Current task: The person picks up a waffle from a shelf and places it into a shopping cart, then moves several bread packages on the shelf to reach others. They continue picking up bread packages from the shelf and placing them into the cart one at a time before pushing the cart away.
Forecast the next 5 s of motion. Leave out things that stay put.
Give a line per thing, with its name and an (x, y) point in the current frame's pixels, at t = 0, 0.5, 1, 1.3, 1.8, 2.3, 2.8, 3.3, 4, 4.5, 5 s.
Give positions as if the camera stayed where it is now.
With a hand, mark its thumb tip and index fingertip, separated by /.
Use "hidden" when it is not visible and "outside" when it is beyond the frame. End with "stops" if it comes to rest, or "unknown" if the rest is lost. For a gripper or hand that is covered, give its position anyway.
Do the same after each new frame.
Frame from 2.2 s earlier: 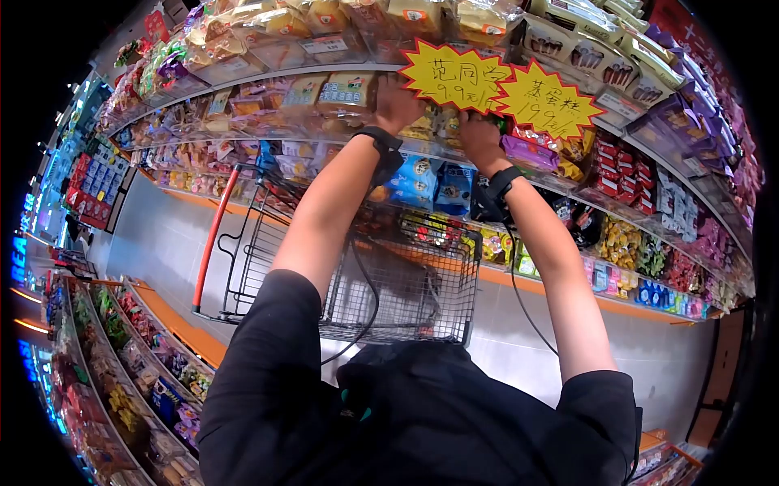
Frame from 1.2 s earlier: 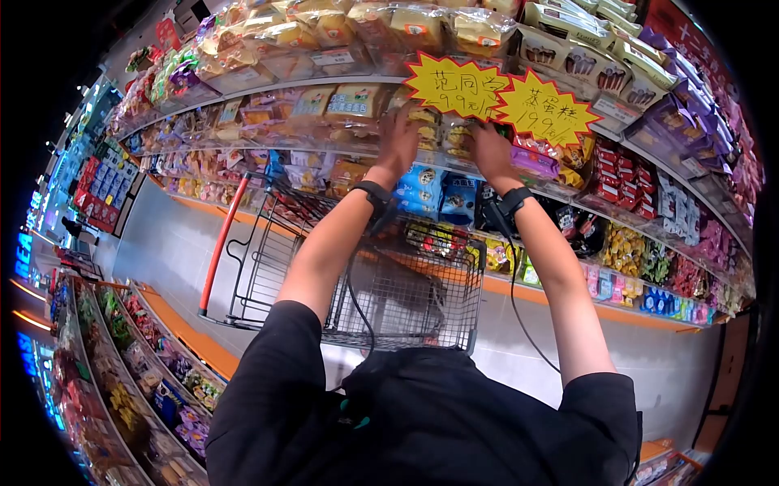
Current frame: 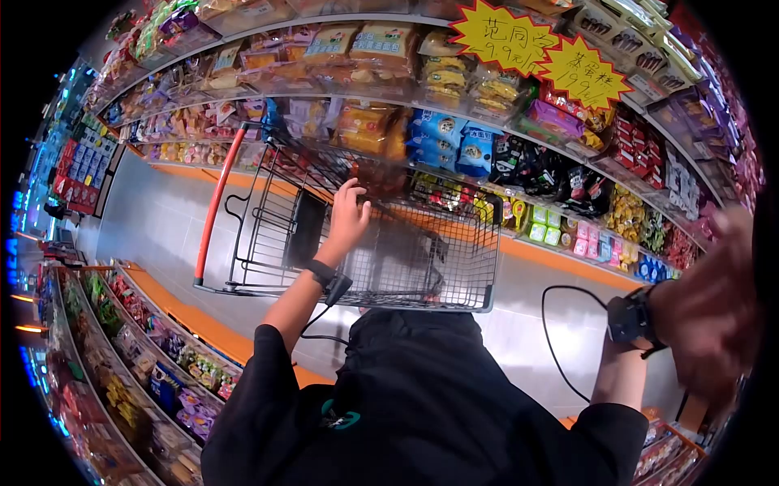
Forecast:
left hand: (368, 202)/(363, 191) (343, 231)/(340, 213) (349, 213)/(346, 201) (337, 229)/(334, 220) (393, 178)/(391, 163) (462, 108)/(462, 85) (484, 85)/(494, 72) (480, 76)/(487, 70) (480, 79)/(495, 68) (478, 78)/(483, 66) (449, 78)/(457, 69)

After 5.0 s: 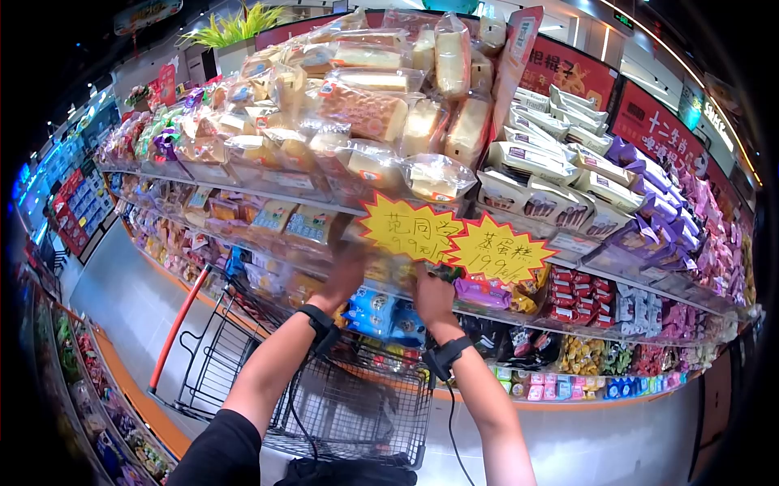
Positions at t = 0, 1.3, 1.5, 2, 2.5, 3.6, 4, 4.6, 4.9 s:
left hand: (367, 265)/(376, 256) (375, 263)/(378, 256) (372, 264)/(375, 251) (380, 267)/(382, 248) (393, 264)/(393, 256) (406, 269)/(398, 228) (398, 265)/(403, 231) (400, 263)/(401, 240) (398, 270)/(396, 241)
right hand: (411, 282)/(419, 262) (398, 282)/(408, 256) (399, 281)/(411, 256) (417, 256)/(425, 250) (411, 259)/(421, 249) (428, 240)/(431, 240) (422, 247)/(427, 236) (421, 253)/(426, 242) (415, 260)/(421, 255)

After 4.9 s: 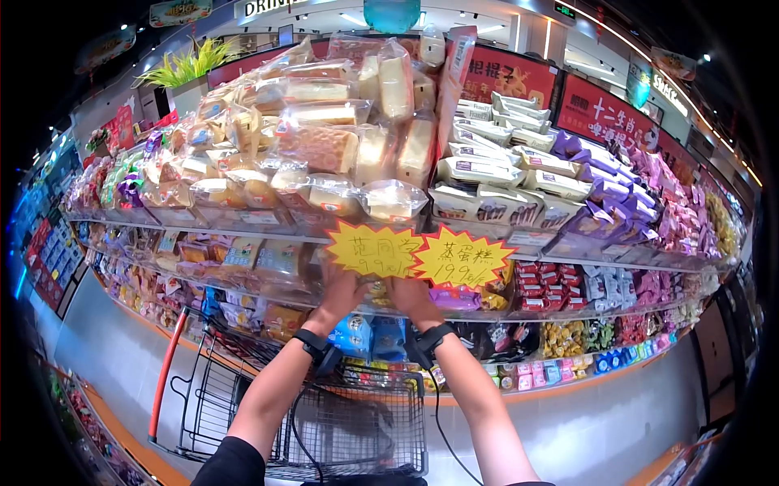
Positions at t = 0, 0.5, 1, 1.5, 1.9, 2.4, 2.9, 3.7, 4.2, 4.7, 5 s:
left hand: (368, 289)/(362, 262) (357, 340)/(349, 316) (324, 369)/(320, 363) (302, 395)/(307, 392) (290, 419)/(296, 416) (273, 440)/(279, 439) (239, 435)/(245, 434) (264, 338)/(264, 324) (284, 324)/(289, 308) (297, 331)/(303, 315) (308, 331)/(317, 318)
right hand: (383, 278)/(388, 272) (374, 299)/(393, 278) (366, 337)/(367, 334) (380, 375)/(374, 374) (409, 401)/(407, 389) (392, 440)/(398, 418) (354, 449)/(366, 427) (318, 348)/(321, 348) (303, 338)/(322, 342) stops

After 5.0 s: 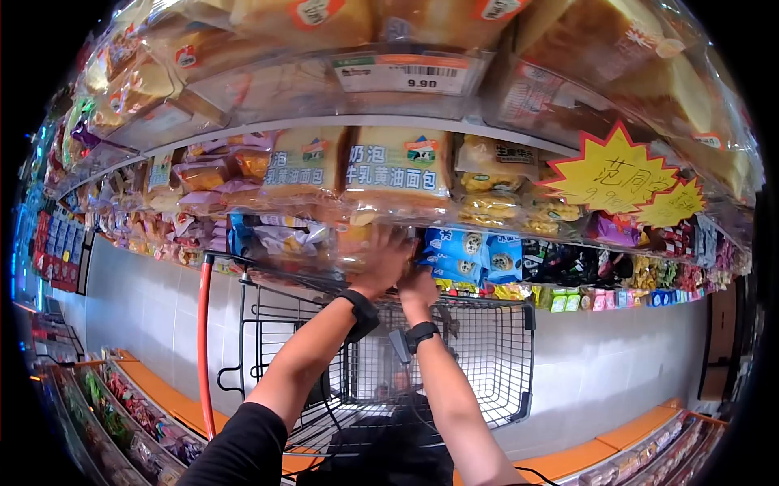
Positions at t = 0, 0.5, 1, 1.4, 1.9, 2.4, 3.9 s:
left hand: (403, 259)/(414, 238) (421, 257)/(422, 230) (451, 254)/(447, 232) (438, 272)/(432, 245) (425, 307)/(423, 280) (402, 343)/(388, 323) (424, 450)/(431, 449)
right hand: (400, 266)/(421, 269) (458, 270)/(464, 275) (454, 266)/(459, 274) (478, 279)/(496, 274) (467, 277)/(491, 264) (478, 344)/(475, 337) (558, 436)/(555, 424)

